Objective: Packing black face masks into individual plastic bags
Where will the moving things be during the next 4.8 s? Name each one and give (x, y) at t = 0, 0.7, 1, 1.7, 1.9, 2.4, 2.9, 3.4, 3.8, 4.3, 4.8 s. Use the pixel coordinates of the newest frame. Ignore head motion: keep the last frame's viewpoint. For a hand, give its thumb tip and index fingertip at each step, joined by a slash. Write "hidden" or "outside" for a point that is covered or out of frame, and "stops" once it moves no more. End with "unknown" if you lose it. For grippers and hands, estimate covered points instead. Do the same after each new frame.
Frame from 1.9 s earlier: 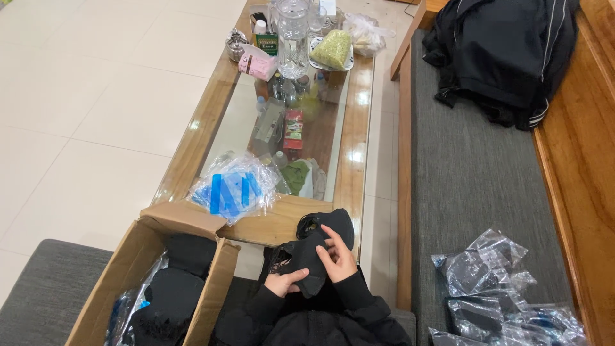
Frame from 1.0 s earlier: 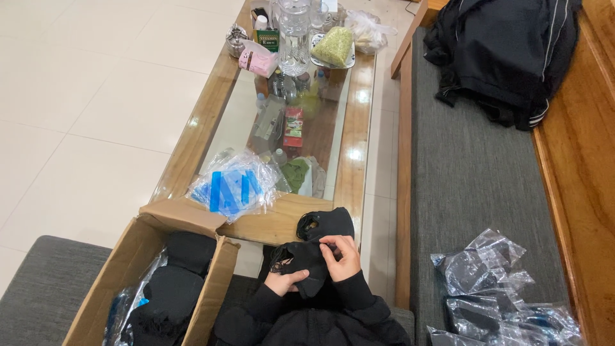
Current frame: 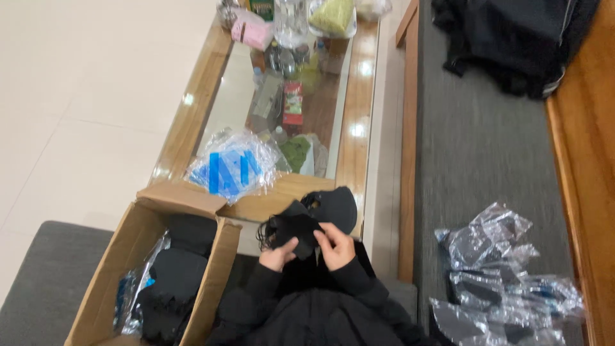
small bunch of black face masks: (286, 234) (275, 230) (280, 230) (283, 229) (287, 230) (303, 238) (305, 242) (304, 243) (301, 241) (289, 237) (291, 235)
black face mask: (300, 226) (335, 209) (333, 208) (332, 207) (333, 207) (337, 203) hidden hidden hidden hidden hidden
left hand: (298, 237)/(287, 239) (286, 237)/(269, 236) (289, 232)/(270, 236) (293, 233)/(272, 239) (299, 236)/(280, 238) (312, 245)/(305, 239) (309, 249)/(305, 247) (309, 250)/(305, 249) (306, 248)/(301, 249) (300, 236)/(296, 234) (299, 242)/(293, 241)
right hand: (315, 231)/(315, 227) (346, 220)/(354, 212) (346, 219)/(356, 209) (343, 218)/(351, 205) (346, 216)/(352, 204) (318, 229)/(324, 208) (320, 227)/(320, 209) (326, 223)/(323, 220) (319, 229)/(322, 217) (307, 238)/(307, 230) (317, 231)/(315, 227)

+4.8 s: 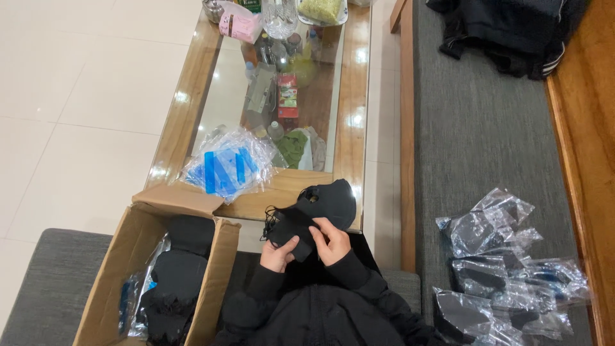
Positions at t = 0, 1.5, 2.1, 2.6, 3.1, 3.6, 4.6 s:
small bunch of black face masks: (288, 232) (284, 224) (296, 228) (301, 233) (305, 244) (303, 258) (293, 256)
black face mask: (298, 224) (330, 202) (334, 195) hidden hidden hidden hidden
left hand: (297, 238)/(291, 237) (293, 232)/(284, 227) (307, 233)/(300, 230) (312, 239)/(305, 230) (310, 248)/(310, 240) (310, 259)/(308, 251) (297, 256)/(285, 249)
right hand: (313, 227)/(311, 223) (341, 210)/(352, 196) (318, 217)/(326, 199) (315, 225)/(318, 205) (317, 225)/(316, 210) (320, 242)/(319, 234) (317, 240)/(315, 235)

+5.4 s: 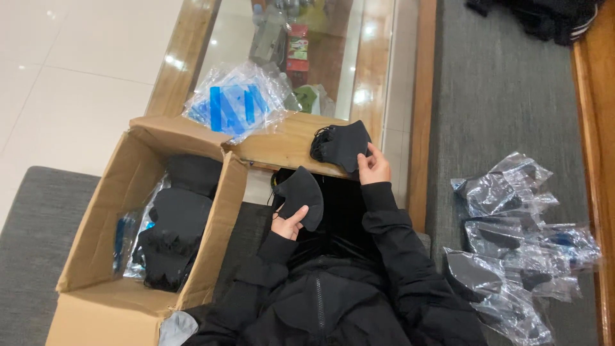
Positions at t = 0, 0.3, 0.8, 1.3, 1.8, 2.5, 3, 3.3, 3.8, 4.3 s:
small bunch of black face masks: (300, 197) (303, 198) (312, 184) (323, 194) (325, 198) (319, 197) (318, 195) (313, 199) (309, 195) (309, 192)
black face mask: hidden hidden hidden hidden hidden hidden hidden (326, 192) (349, 151) (352, 151)
left hand: (310, 211)/(300, 205) (313, 207)/(303, 198) (321, 195)/(311, 187) (329, 196)/(323, 189) (335, 202)/(328, 198) (329, 198)/(321, 197) (326, 200)/(318, 194) (323, 198)/(315, 192) (312, 195)/(306, 191) (309, 197)/(303, 201)
right hand: (361, 155)/(367, 145) (358, 161)/(366, 144) (355, 165)/(358, 151) (339, 185)/(342, 165) (338, 184)/(341, 170) (331, 193)/(334, 185) (334, 192)/(337, 191) (332, 196)/(331, 190) (362, 161)/(369, 152) (364, 163)/(373, 148)

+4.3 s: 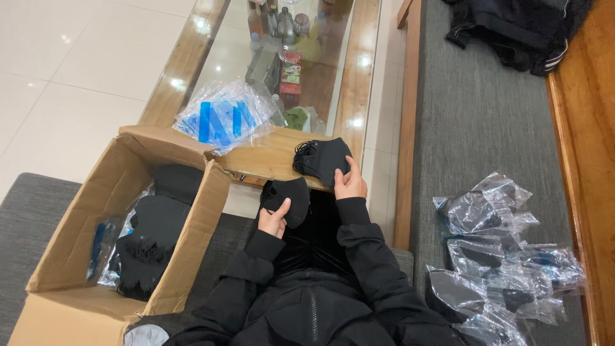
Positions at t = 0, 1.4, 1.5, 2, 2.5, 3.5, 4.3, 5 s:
small bunch of black face masks: (287, 200) (284, 196) (284, 195) (285, 193) (326, 152) hidden hidden hidden
left hand: (287, 205)/(282, 209) (285, 194)/(284, 203) (282, 197)/(282, 206) (285, 198)/(281, 204) (286, 197)/(292, 196) (289, 199)/(294, 198) (290, 199)/(295, 197) (321, 164)/(326, 137)
right hand: (338, 171)/(348, 158) (291, 206)/(296, 197) (292, 206)/(296, 201) (300, 196)/(300, 195) (337, 162)/(343, 158) (336, 167)/(358, 154) (331, 169)/(352, 158) (324, 172)/(342, 152)

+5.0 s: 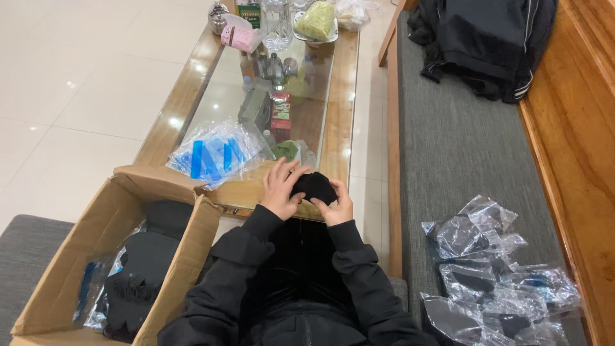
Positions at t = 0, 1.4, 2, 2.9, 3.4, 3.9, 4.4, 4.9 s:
thick stack of black face masks: (312, 188) (308, 194) (306, 195) (306, 197) (297, 211) (285, 216) (288, 213) (290, 210)
clear plastic bag with blue print: hidden hidden hidden hidden hidden hidden (213, 155) (220, 168)
left hand: (306, 194)/(309, 167) (307, 206)/(313, 178) (303, 203)/(313, 180) (301, 206)/(310, 178) (301, 211)/(287, 192) (288, 204)/(290, 198) (269, 180)/(248, 164) (263, 192)/(253, 178)
right hand: (310, 201)/(326, 181) (316, 204)/(321, 185) (314, 205)/(322, 181) (316, 204)/(321, 192) (311, 216)/(315, 200) (302, 222)/(310, 207) (307, 216)/(316, 211) (309, 216)/(318, 211)

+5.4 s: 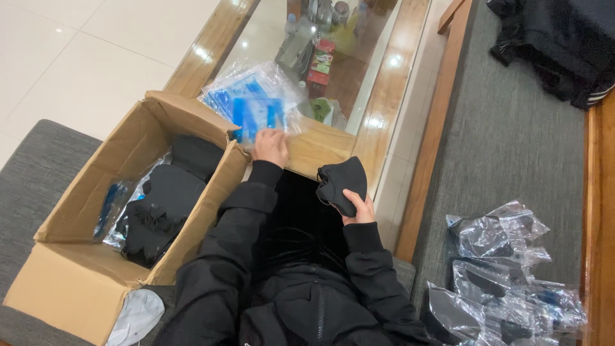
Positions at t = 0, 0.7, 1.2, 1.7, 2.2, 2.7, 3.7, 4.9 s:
thick stack of black face masks: (343, 185) (362, 168) (338, 168) (340, 170) (352, 176) (342, 180) (331, 179) (341, 190)
clear plastic bag with blue print: (261, 117) (307, 134) (306, 132) (307, 131) (308, 138) (303, 137) (303, 138) (312, 141)
left hand: (285, 137)/(283, 138) (319, 161)/(313, 151) (311, 155)/(308, 153) (311, 161)/(308, 152) (305, 166)/(304, 162) (293, 152)/(294, 152) (291, 153)/(292, 155) (296, 155)/(274, 133)
right hand: (340, 189)/(352, 186) (362, 172)/(378, 167) (338, 170)/(349, 167) (340, 172)/(350, 170) (354, 179)/(364, 176) (344, 185)/(359, 172) (330, 195)/(332, 170) (344, 193)/(350, 182)

